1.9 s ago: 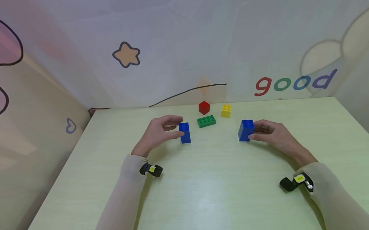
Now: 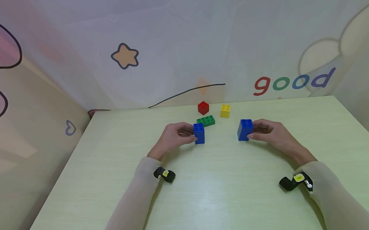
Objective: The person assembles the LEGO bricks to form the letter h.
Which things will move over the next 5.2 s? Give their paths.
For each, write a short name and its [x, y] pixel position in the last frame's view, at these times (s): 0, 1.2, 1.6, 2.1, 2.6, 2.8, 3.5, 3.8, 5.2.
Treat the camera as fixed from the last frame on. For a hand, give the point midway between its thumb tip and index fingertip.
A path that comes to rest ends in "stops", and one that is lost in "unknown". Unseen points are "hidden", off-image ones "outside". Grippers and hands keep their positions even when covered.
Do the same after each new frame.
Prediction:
tall blue LEGO block: [199, 134] [212, 133] [217, 132] [221, 129] stops
tall blue LEGO block: [245, 130] [242, 130] [241, 129] [238, 128] stops
left hand: [197, 133] [209, 132] [213, 131] [217, 129] [218, 128] [218, 128] [218, 127] [209, 120] [204, 122]
right hand: [247, 130] [244, 130] [242, 130] [239, 128] stops

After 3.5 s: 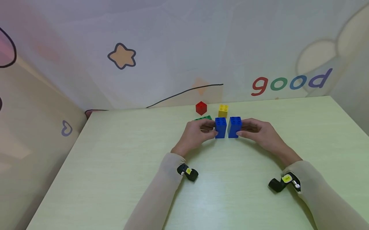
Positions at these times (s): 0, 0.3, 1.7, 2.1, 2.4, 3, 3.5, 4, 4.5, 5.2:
flat green LEGO brick: [205, 118] [205, 118] [204, 122] [204, 121] [204, 121] [205, 115] [210, 112] [217, 112] [223, 114] [227, 117]
left hand: [216, 127] [207, 120] [202, 122] [201, 122] [201, 121] [201, 117] [205, 113] [211, 114] [217, 116] [220, 118]

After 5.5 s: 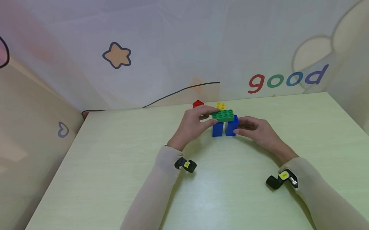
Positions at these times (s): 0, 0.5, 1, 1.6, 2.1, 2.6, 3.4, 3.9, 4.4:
right hand: [234, 125] [234, 125] [234, 125] [234, 125] [234, 125] [237, 114] [231, 112] stops

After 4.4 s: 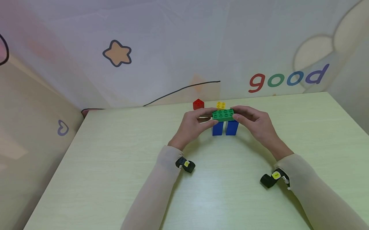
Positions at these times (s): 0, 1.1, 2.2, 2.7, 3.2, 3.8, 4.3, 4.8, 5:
left hand: [217, 116] [217, 116] [216, 116] [216, 115] [206, 105] [199, 100] [200, 102] [199, 105] [199, 105]

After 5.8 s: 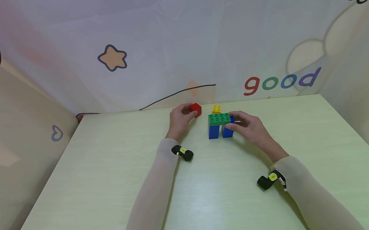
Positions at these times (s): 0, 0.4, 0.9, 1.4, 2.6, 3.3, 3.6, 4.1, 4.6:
red square LEGO brick: [196, 110] [198, 109] [203, 107] [207, 107] [213, 113] stops
left hand: [196, 108] [198, 108] [202, 107] [204, 106] [211, 110] stops

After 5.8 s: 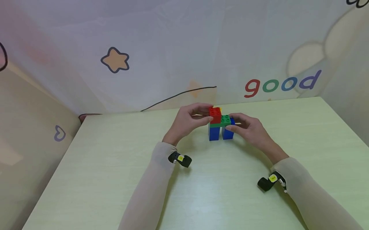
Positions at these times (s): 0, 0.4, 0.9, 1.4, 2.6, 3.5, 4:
yellow square LEGO brick: [220, 109] [220, 109] [220, 109] [220, 109] [212, 106] [207, 97] [209, 97]
left hand: [212, 112] [208, 104] [209, 102] [214, 105] [211, 107] [206, 98] [206, 96]

